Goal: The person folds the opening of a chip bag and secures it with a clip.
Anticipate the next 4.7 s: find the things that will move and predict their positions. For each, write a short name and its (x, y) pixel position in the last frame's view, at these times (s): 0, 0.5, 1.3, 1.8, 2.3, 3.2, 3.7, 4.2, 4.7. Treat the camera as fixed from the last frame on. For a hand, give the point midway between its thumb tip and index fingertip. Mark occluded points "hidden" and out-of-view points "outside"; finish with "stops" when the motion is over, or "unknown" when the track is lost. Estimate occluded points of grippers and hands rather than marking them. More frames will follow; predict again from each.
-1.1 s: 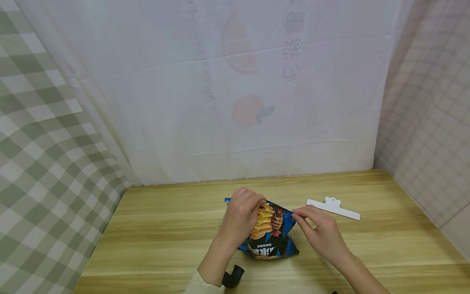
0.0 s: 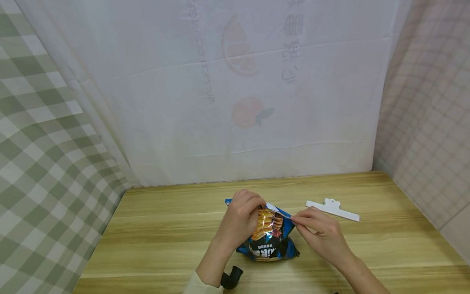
right hand: (298, 223) (296, 224) (294, 224) (295, 222) (294, 221) (296, 222) (309, 208) (322, 204) (330, 207)

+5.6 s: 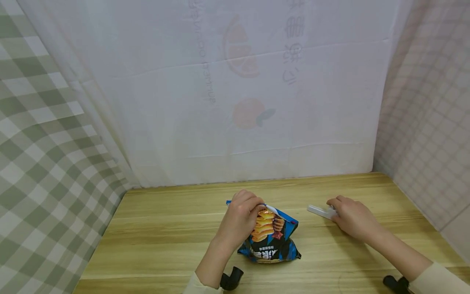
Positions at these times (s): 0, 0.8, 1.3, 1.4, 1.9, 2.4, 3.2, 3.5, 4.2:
white bag clip: (331, 215) (333, 216) (332, 214) (331, 214) (329, 219) (324, 228) (316, 230) (310, 229) (300, 224)
right hand: (336, 213) (339, 220) (339, 218) (340, 218) (340, 226) (337, 233) (327, 234) (321, 233) (312, 229)

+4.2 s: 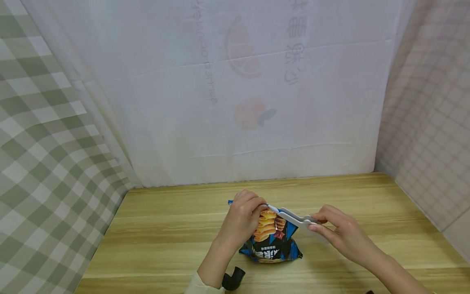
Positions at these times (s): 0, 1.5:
white bag clip: (303, 224) (287, 214)
right hand: (314, 229) (299, 220)

